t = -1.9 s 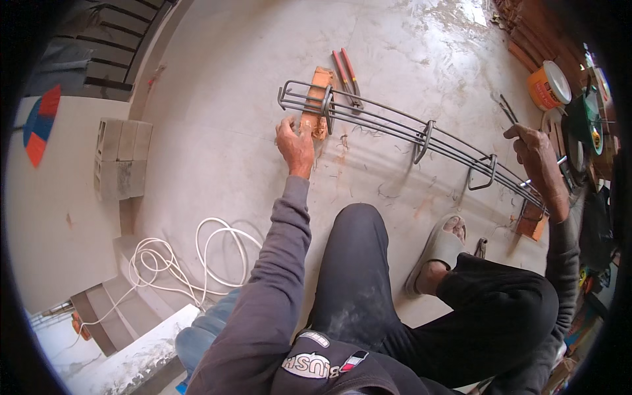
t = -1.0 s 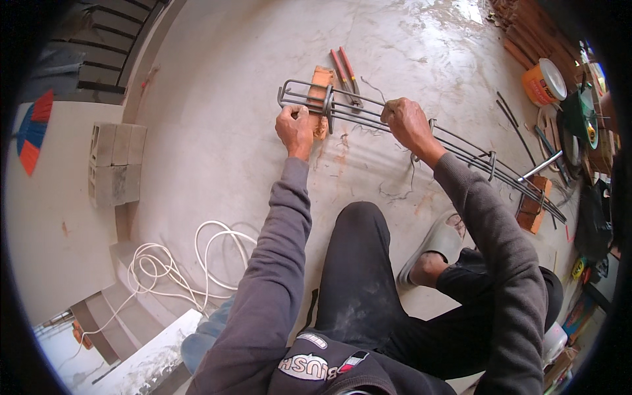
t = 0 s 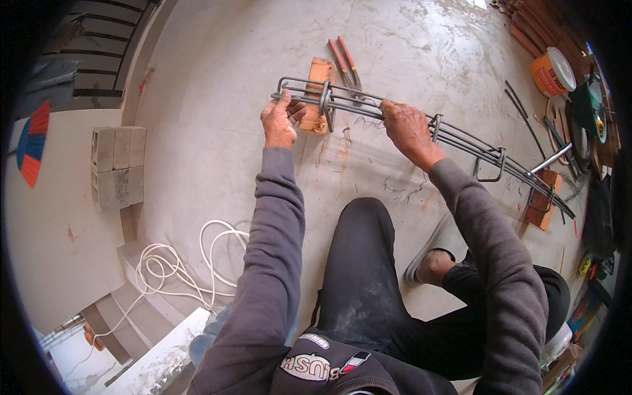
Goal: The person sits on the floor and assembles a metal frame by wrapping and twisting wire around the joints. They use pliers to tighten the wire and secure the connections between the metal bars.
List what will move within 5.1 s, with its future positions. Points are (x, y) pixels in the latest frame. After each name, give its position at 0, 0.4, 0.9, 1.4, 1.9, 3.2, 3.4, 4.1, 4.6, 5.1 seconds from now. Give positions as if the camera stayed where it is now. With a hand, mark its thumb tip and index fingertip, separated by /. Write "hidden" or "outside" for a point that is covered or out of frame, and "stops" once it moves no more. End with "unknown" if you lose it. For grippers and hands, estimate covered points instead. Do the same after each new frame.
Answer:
thin tie wire: (410, 156) (414, 158) (415, 158) (416, 158) (417, 161) (423, 137) (425, 138) (428, 138) stops
left hand: (289, 90)/(288, 96) (333, 108)/(321, 109) (329, 106)/(325, 107) (321, 95)/(318, 101) (315, 98)/(315, 105) stops
right hand: (390, 114)/(391, 113) (392, 115)/(393, 114) (392, 114)/(392, 112) (392, 112)/(392, 111) (392, 115)/(392, 114) (400, 95)/(399, 96) (403, 96)/(401, 98) (400, 93)/(400, 97) (399, 96)/(399, 100) (391, 96)/(397, 100)

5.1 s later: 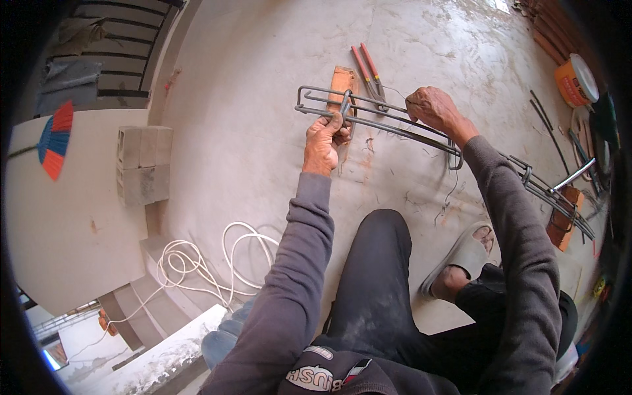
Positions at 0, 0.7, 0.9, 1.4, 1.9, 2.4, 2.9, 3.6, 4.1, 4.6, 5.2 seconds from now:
thin tie wire: (449, 155) (439, 157) (442, 157) (437, 142) (442, 167) (412, 192) (407, 191) (376, 206) (358, 207) (342, 196) (345, 182)
left hand: (337, 111)/(339, 117) (334, 112)/(337, 117) (335, 111)/(339, 117) (336, 111)/(337, 116) (334, 110)/(337, 114) (337, 112)/(337, 117) (335, 116)/(335, 120) (326, 114)/(326, 121) (323, 114)/(321, 118) stops
right hand: (412, 106)/(418, 111) (400, 109)/(411, 115) (401, 106)/(411, 111) (412, 89)/(415, 94) (403, 159)/(404, 161) (377, 159)/(386, 177) (382, 159)/(388, 163) (354, 165)/(351, 169) (340, 160)/(343, 166) (332, 148)/(335, 153) (335, 135)/(338, 140)

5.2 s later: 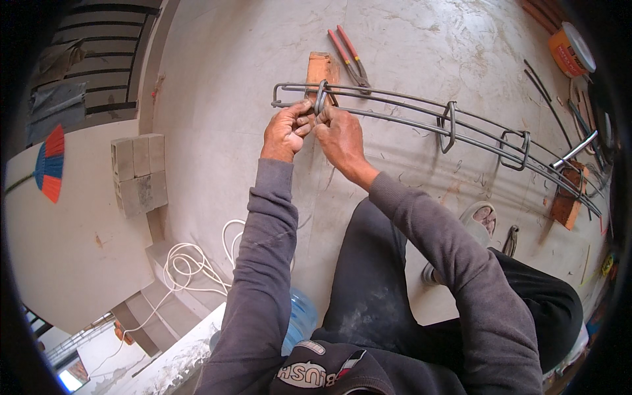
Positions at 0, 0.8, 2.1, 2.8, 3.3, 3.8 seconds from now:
thin tie wire: (334, 170) (345, 169) (348, 170) (365, 165) (372, 155) (379, 155)
left hand: (306, 102)/(305, 101) (299, 103)/(301, 104) (313, 97)/(311, 96) (336, 116)/(314, 97) stops
right hand: (318, 123)/(323, 127) (331, 115)/(331, 110) (328, 113)/(331, 112) (329, 110)/(332, 115) (336, 113)/(333, 109) (334, 101)/(338, 101)

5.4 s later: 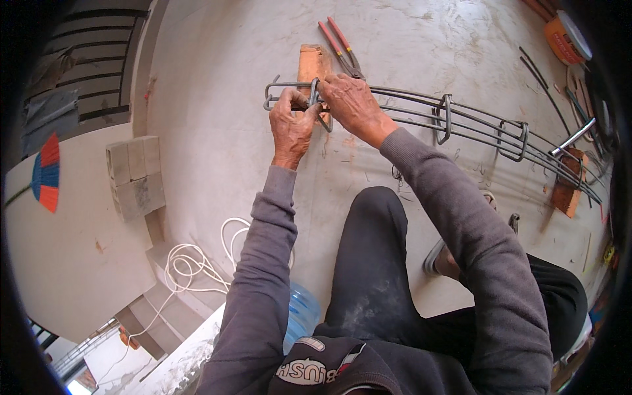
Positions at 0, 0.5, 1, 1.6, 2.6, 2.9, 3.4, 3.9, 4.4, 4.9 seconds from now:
thin tie wire: (390, 153) (391, 146) (380, 123) (401, 127) (381, 103) (379, 108) (381, 109) (369, 112) (364, 119) (354, 116)
left hand: (322, 105)/(306, 105) (323, 106)/(306, 106) (326, 103)/(310, 105) (328, 102)/(311, 104) (328, 103)/(311, 105) (325, 106)/(308, 107) (327, 103)/(310, 106) (321, 105)/(311, 104) (322, 119)/(313, 107) (326, 113)/(313, 109)
right hand: (325, 99)/(328, 93) (332, 113)/(335, 111) (394, 80)/(382, 82) (434, 146)/(431, 140) (381, 100)/(382, 102) (344, 159)/(346, 155) (344, 139)/(340, 124) (332, 119)/(324, 118) (331, 129)/(327, 124) (334, 133)/(335, 129)

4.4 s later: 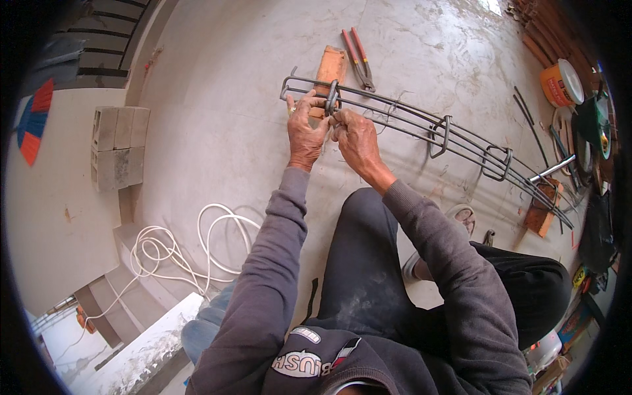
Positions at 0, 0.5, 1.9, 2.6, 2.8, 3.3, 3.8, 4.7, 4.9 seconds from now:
thin tie wire: (375, 122) (367, 118) (351, 127) (353, 129) (367, 147) (373, 131) (376, 115) (374, 130) (375, 133)
left hand: (331, 117)/(326, 104) (336, 112)/(326, 106) (333, 112)/(327, 113) (336, 109)/(328, 111) (334, 113)/(325, 115) (293, 111)/(289, 107) (278, 93)/(286, 99) (287, 104)/(291, 109) (320, 119)/(307, 115)
right hand: (340, 127)/(336, 122) (342, 131)/(343, 128) (345, 147)/(350, 144) (328, 83)/(317, 90) (332, 92)/(327, 106) (372, 124)/(372, 120) stops

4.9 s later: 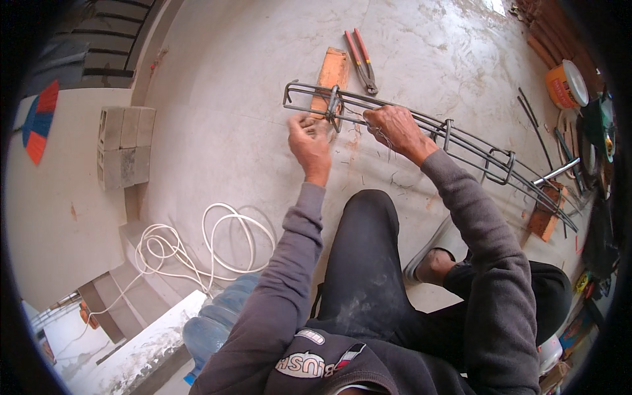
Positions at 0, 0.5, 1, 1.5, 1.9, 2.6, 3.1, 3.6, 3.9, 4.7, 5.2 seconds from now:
steel rebar frame with stirrups: (440, 137) (436, 140) (438, 133) (423, 127) (434, 132) (438, 138) (436, 141) stops
black-handled pliers: hidden (491, 244) (491, 244) (491, 244) (514, 217) (561, 132) (410, 89) (383, 77) (377, 79) (373, 80) (378, 89)
left hand: (322, 121)/(309, 116) (336, 120)/(327, 111) (334, 112)/(327, 103) (319, 113)/(317, 108) (330, 113)/(324, 105) (340, 118)/(331, 108) (344, 116)/(333, 108) stops
right hand: (374, 121)/(376, 124) (405, 107)/(403, 109) (500, 225)/(497, 222) (472, 264)/(486, 255) (482, 268)/(487, 265) (564, 144)/(540, 126) (446, 105)/(432, 96) (401, 74)/(364, 52) (392, 79)/(355, 55) (376, 72)/(357, 59) (379, 90)/(374, 69)

